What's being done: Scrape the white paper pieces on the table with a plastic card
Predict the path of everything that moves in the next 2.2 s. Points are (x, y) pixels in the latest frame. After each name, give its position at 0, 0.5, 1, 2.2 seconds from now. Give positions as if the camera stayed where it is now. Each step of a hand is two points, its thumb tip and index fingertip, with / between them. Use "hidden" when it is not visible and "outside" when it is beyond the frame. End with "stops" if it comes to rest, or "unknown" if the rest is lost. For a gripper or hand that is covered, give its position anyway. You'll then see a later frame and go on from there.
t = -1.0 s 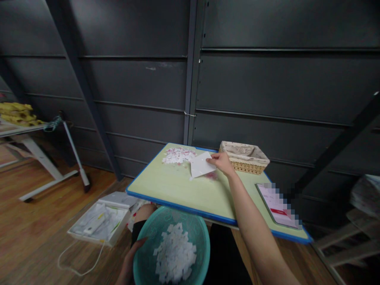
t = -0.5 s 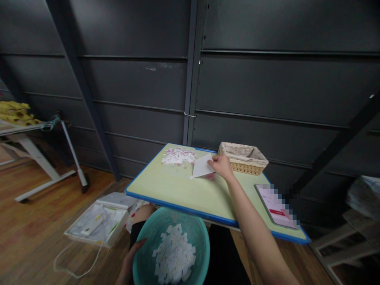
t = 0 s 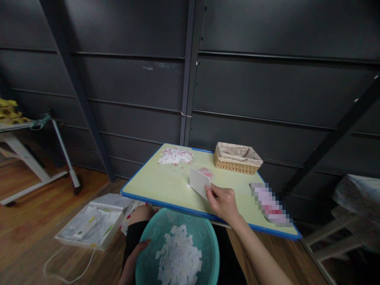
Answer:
white plastic card: (199, 183) (200, 170) (200, 187) (194, 193)
small white paper scrap: (188, 186) (187, 190) (187, 190) (182, 194)
right hand: (208, 188)/(206, 196) (208, 176)/(205, 178) (213, 195)/(210, 198) (207, 206)/(201, 203)

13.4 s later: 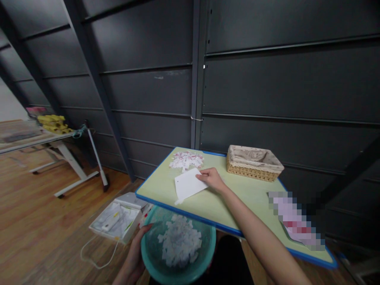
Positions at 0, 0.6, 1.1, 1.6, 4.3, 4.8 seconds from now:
white plastic card: (189, 184) (200, 161) (200, 167) (201, 168) (198, 180) (202, 178)
right hand: (197, 177)/(200, 182) (208, 164)/(211, 165) (208, 169)/(209, 171) (208, 171)/(209, 173) (208, 180)/(208, 183) (213, 179)/(213, 183)

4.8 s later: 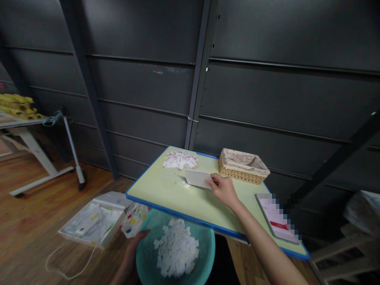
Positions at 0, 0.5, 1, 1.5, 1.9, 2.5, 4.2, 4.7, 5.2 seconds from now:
white plastic card: (198, 179) (197, 183) (197, 190) (196, 202) (197, 179) (188, 182) (185, 168) (183, 173) (189, 173)
small white paper scrap: (186, 186) (182, 194) (181, 197) (178, 210) hidden hidden hidden hidden hidden
left hand: (151, 231)/(153, 226) (151, 231)/(151, 224) (152, 230)/(151, 224) (151, 234)/(151, 228) (152, 234)/(153, 229) (145, 232)/(146, 226) (144, 233)/(145, 230) (143, 232)/(146, 230) unknown
right hand: (208, 180)/(207, 184) (208, 184)/(206, 186) (208, 191)/(206, 193) (209, 206)/(209, 211) (207, 182)/(206, 184) (199, 181)/(198, 185) (194, 173)/(196, 175) (193, 176)/(196, 179) (200, 176)/(203, 179)

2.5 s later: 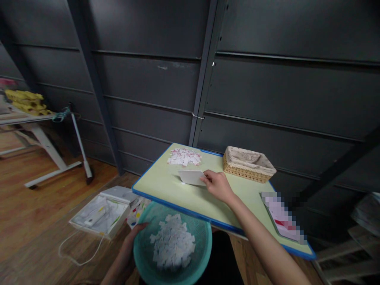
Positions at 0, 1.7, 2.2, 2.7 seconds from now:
white plastic card: (192, 178) (189, 165) (187, 169) (193, 170)
right hand: (203, 178)/(202, 182) (198, 170)/(200, 172) (197, 173)/(200, 176) (203, 173)/(207, 176)

